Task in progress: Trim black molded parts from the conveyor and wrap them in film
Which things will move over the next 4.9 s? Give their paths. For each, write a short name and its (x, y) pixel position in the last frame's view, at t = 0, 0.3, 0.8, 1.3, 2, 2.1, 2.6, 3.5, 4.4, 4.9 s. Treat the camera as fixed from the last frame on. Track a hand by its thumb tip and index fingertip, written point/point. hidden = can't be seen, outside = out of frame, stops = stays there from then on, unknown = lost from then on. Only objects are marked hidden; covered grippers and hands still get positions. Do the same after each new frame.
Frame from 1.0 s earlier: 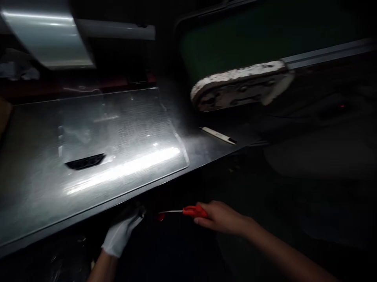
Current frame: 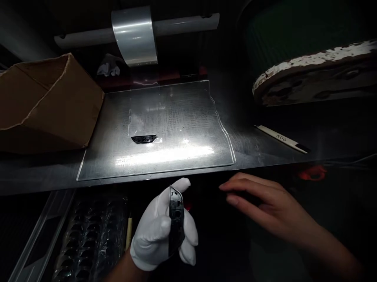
black molded part: (176, 219) (168, 225) (158, 154) (153, 115) (185, 127) (185, 131) (176, 126) (146, 144) (146, 140) (146, 140)
black molded part: (144, 139) (144, 139) (144, 139) (144, 139) (148, 133) (143, 131) (153, 133) hidden (145, 152) (145, 152)
white utility knife: (282, 139) (282, 139) (282, 139) (282, 139) (282, 139) (282, 139) (282, 139) (282, 139) (275, 134) (153, 137)
clear film strip: (144, 112) (144, 112) (144, 112) (144, 112) (144, 103) (144, 101) (146, 109) stops
left hand: (167, 215)/(184, 182) (162, 227)/(180, 249) unknown
right hand: (227, 199)/(218, 190) (177, 210)/(170, 213) (171, 237)/(187, 236) (155, 116)/(157, 118) (193, 131)/(192, 134) (195, 134)/(195, 136) (184, 127)/(185, 130) (148, 136)/(152, 140) (267, 130)/(270, 130) (152, 132)/(141, 130)

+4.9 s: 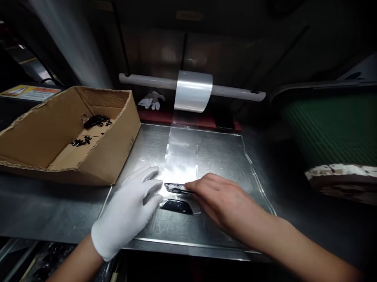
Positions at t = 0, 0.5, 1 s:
left hand: (161, 193)/(166, 183) (162, 194)/(166, 191) (162, 195)/(166, 190)
right hand: (200, 195)/(185, 187) (184, 195)/(171, 199) unknown

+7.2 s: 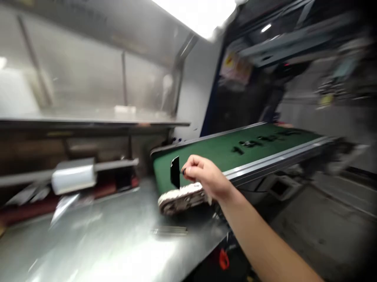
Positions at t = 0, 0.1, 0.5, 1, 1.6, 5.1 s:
black molded part with sprue: (176, 172) (120, 262) outside outside outside hidden
right hand: (180, 169)/(182, 171) (141, 235)/(146, 235) outside outside outside unknown

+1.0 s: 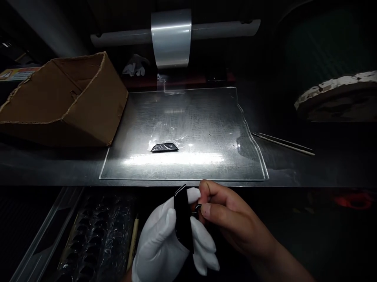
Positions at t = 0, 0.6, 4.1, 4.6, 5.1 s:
right hand: (199, 205)/(203, 209) (206, 201)/(206, 209) unknown

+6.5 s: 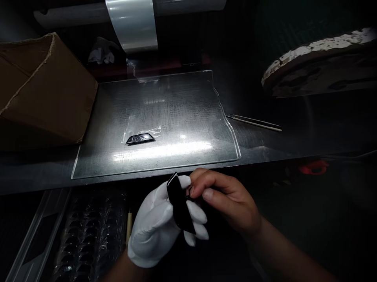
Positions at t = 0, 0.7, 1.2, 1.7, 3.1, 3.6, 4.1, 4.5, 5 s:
white utility knife: (256, 122) (256, 122) (256, 122) (256, 122) (256, 122) (254, 119) (158, 193) (164, 194) (171, 204)
black molded part with sprue: (180, 204) (179, 202) (173, 201) (175, 204) hidden (153, 192) (143, 206) (149, 205) (156, 210)
left hand: (171, 202)/(190, 180) (149, 195)/(178, 170) (161, 198)/(181, 172) (186, 216)/(190, 196) unknown
right hand: (203, 193)/(193, 200) (194, 198)/(187, 195) (192, 200)/(182, 198) (181, 200)/(187, 199) (176, 131)/(162, 130) (248, 124)/(240, 121) (167, 197)/(149, 188) (172, 201)/(154, 196) (182, 209)/(169, 209)

